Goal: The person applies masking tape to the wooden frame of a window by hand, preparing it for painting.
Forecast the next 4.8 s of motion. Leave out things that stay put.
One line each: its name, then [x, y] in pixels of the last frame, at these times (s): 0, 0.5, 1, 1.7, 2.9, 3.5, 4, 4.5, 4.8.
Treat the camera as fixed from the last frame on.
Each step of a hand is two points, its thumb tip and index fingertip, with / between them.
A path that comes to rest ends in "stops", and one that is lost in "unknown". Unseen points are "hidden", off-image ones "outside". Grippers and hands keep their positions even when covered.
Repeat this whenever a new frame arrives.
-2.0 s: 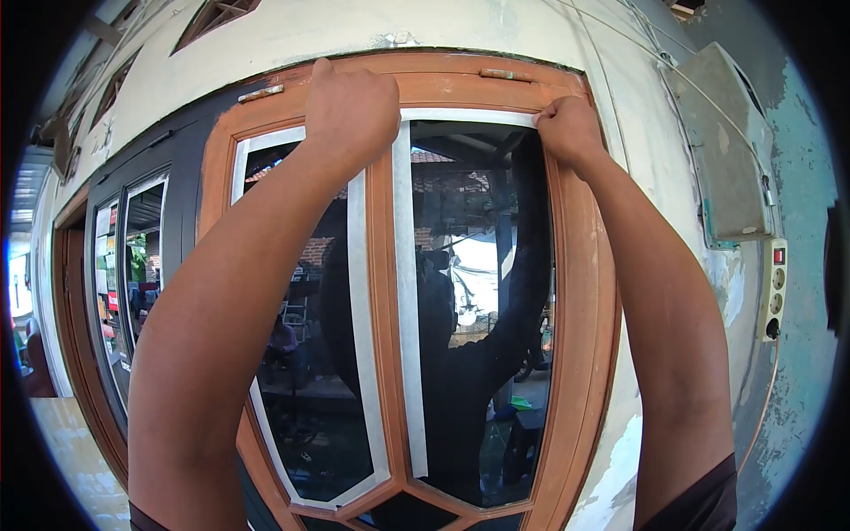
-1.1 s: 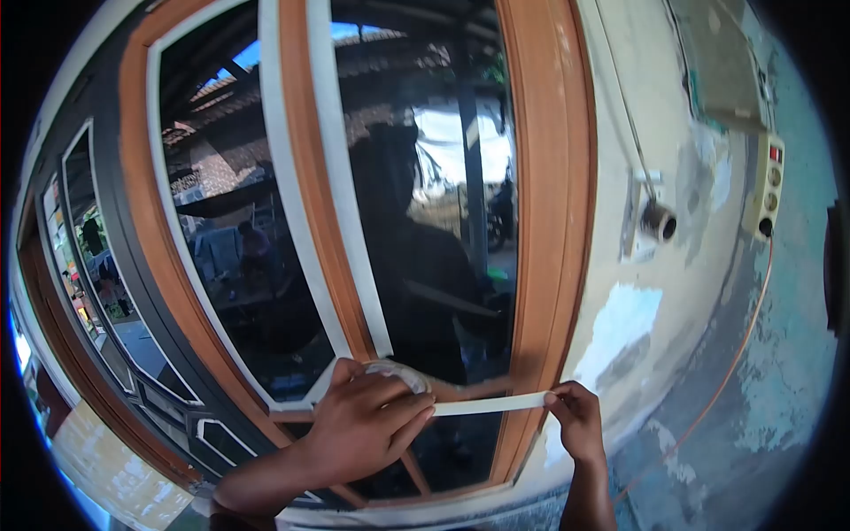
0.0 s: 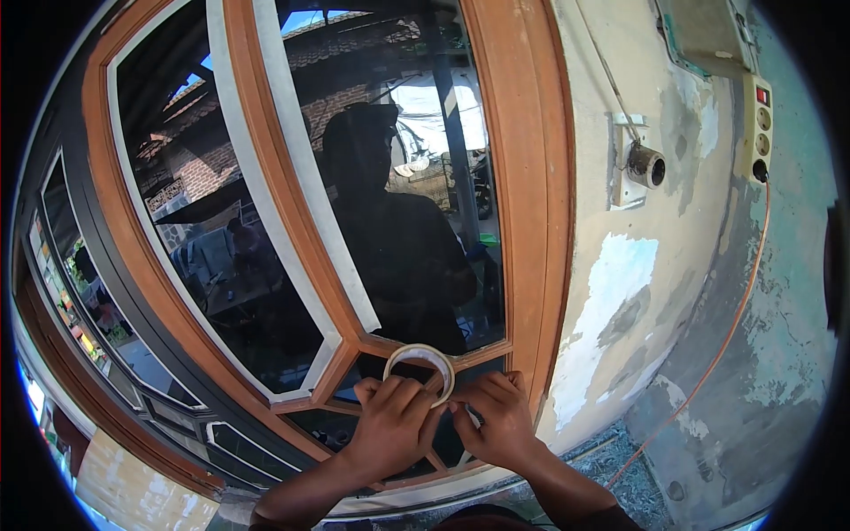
roll of cream masking tape: [418, 376] [407, 397] [374, 402] [346, 341] outside outside stops
short strip of masking tape: hidden hidden [490, 390] [392, 279] outside outside stops
left hand: [440, 412]/[433, 402] [434, 433]/[423, 435] [360, 396]/[364, 386] [421, 375]/[333, 305] outside outside stops
right hand: [459, 408]/[460, 405] [462, 398]/[460, 392] [485, 397]/[486, 387] [351, 200]/[374, 115] outside outside outside stops

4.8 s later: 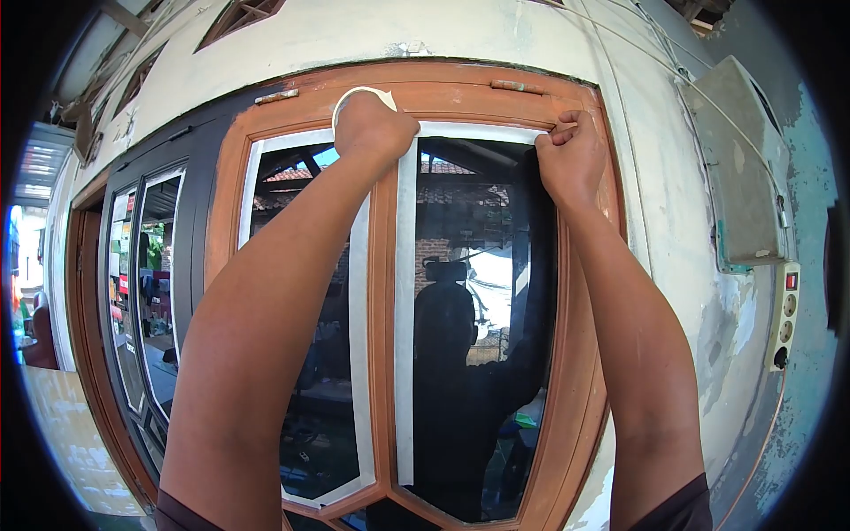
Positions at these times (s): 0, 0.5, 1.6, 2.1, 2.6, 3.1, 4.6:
roll of cream masking tape: [365, 112] [363, 111] [366, 112] [362, 114] [294, 149] [232, 264] [200, 315]
short strip of masking tape: [479, 130] [482, 129] [484, 132] [482, 130] [458, 127] [462, 125] [459, 134]
left hand: [406, 125]/[390, 126] [407, 123]/[391, 126] [409, 123]/[388, 127] [397, 128]/[381, 125] [344, 160]/[328, 168] [278, 279]/[271, 285] [243, 340]/[236, 338]
right hand: [548, 138]/[561, 122] [549, 137]/[565, 120] [561, 129]/[575, 113] [558, 148]/[550, 138] [464, 150]/[472, 132] [420, 150]/[433, 127] [473, 150]/[525, 128]

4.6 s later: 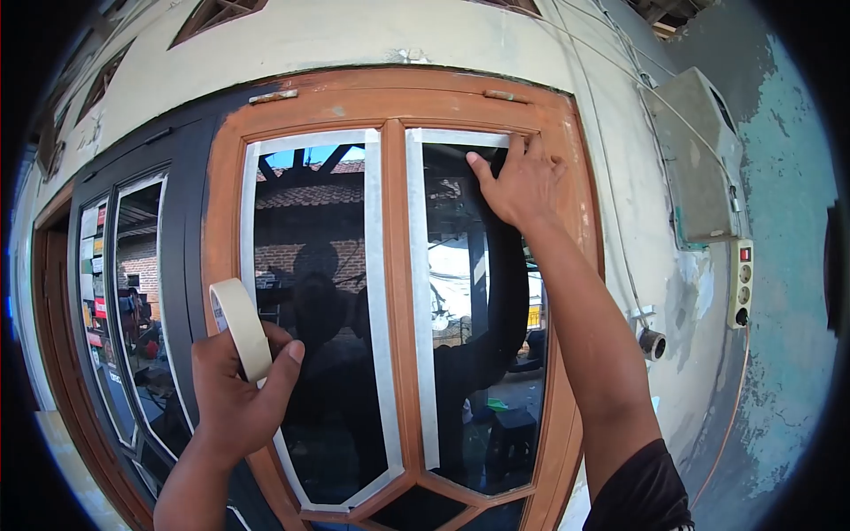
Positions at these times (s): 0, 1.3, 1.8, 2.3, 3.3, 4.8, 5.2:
roll of cream masking tape: [240, 331] [472, 178] [488, 143] [502, 147] [508, 145] hidden [552, 412]
left hand: [295, 350]/[285, 349] [500, 215]/[486, 202] [513, 176]/[496, 162] [524, 181]/[504, 172] [521, 179]/[504, 171] unknown
right hand: [473, 155]/[515, 135] [541, 152]/[537, 147] [543, 148]/[538, 143] [543, 144]/[535, 141] [541, 144]/[535, 134] unknown

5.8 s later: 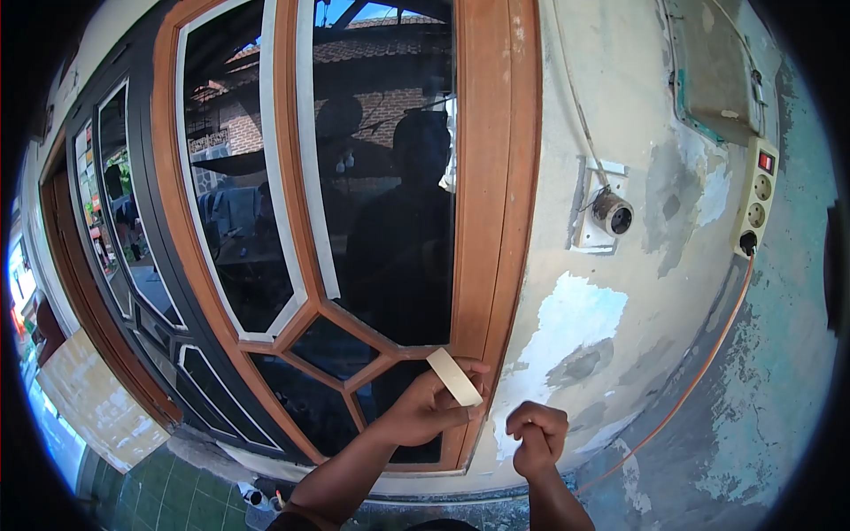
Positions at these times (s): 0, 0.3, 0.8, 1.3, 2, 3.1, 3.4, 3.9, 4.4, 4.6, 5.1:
roll of cream masking tape: [454, 377] [439, 394] [402, 392] [361, 384] [342, 396] [374, 397] [381, 397] [381, 391] [399, 386] [389, 387] [400, 375]
left hand: [478, 414]/[487, 372] [470, 424]/[473, 375] [429, 425]/[435, 373] [384, 421]/[395, 368] [352, 430]/[369, 386] [387, 428]/[404, 382] [400, 427]/[412, 383] [401, 425]/[409, 379] [407, 416]/[396, 413] [407, 416]/[392, 417] [407, 406]/[401, 390]
right hand: [523, 417]/[509, 432] [467, 411]/[472, 389] [429, 407]/[430, 398] [381, 401]/[384, 394] [365, 421]/[366, 416] [397, 419]/[401, 414] [404, 416]/[413, 411] [402, 412]/[402, 392] [421, 404]/[422, 399] [415, 411]/[421, 398] [438, 365]/[437, 358]

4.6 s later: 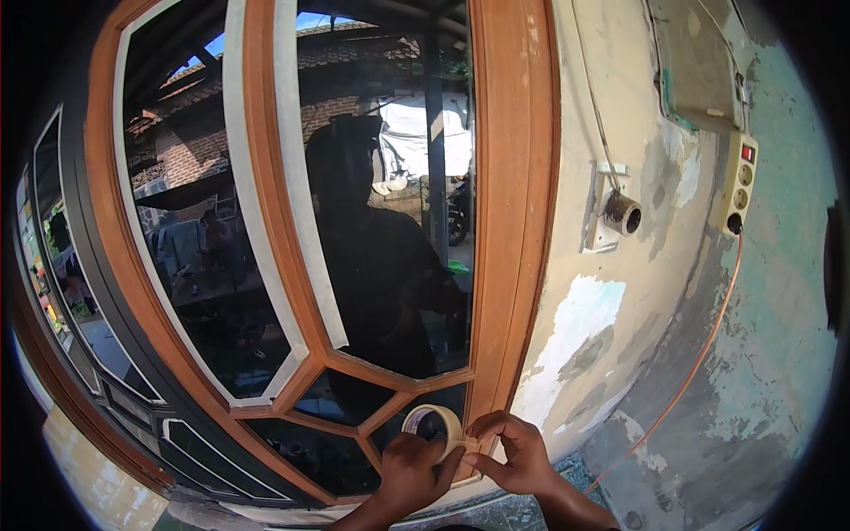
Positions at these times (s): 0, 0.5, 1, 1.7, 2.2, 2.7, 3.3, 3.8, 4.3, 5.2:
roll of cream masking tape: [433, 431] [459, 422] [458, 364] [450, 382] [436, 365] [461, 319] [460, 313] [465, 317] stops
left hand: [459, 455]/[442, 459] [477, 451]/[464, 437] [477, 408]/[463, 386] [465, 416]/[456, 413] [449, 384]/[455, 382] [469, 331]/[477, 331] [469, 320]/[474, 323] [474, 318]/[484, 328] stops
right hand: [470, 449]/[479, 436] [498, 401]/[496, 394] [525, 264]/[515, 262] outside outside outside outside outside outside outside

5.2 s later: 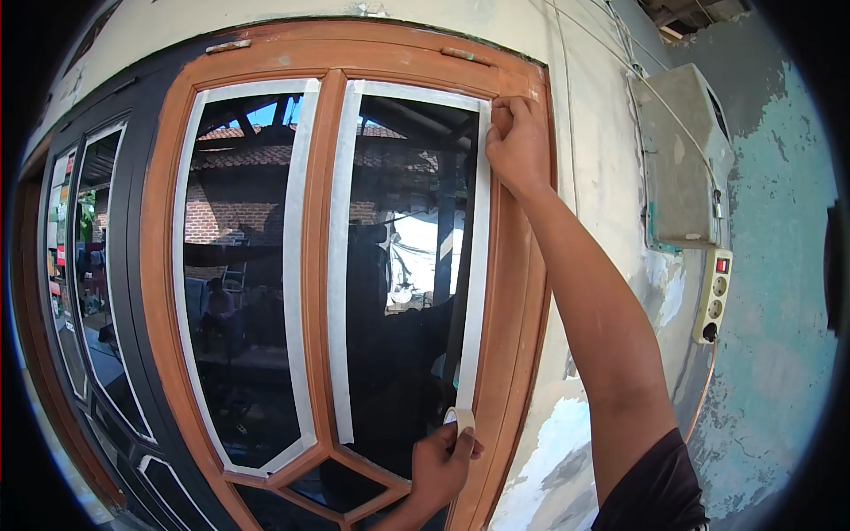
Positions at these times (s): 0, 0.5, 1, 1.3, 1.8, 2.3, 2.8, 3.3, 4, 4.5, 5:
roll of cream masking tape: [460, 430] [465, 450] [475, 455] [458, 465] [458, 466] [457, 460] [452, 455] [452, 452] [449, 448] [453, 447] [466, 461]
left hand: [469, 430]/[474, 437] [466, 439]/[469, 441] [466, 409]/[453, 429] [496, 221]/[497, 204] [483, 174]/[486, 137] [480, 178]/[483, 141] [484, 201]/[484, 157] [471, 263]/[481, 204] [478, 305]/[480, 250] [472, 361]/[478, 304] [470, 383]/[477, 328]
right hand: [497, 126]/[499, 108] [466, 410]/[472, 387] [466, 456]/[475, 423] [455, 450]/[452, 438] [465, 436]/[447, 446] [468, 429]/[452, 436] [469, 419]/[454, 424] [468, 418]/[455, 421] [464, 415]/[454, 422] [461, 413]/[453, 420] [463, 430]/[458, 429]

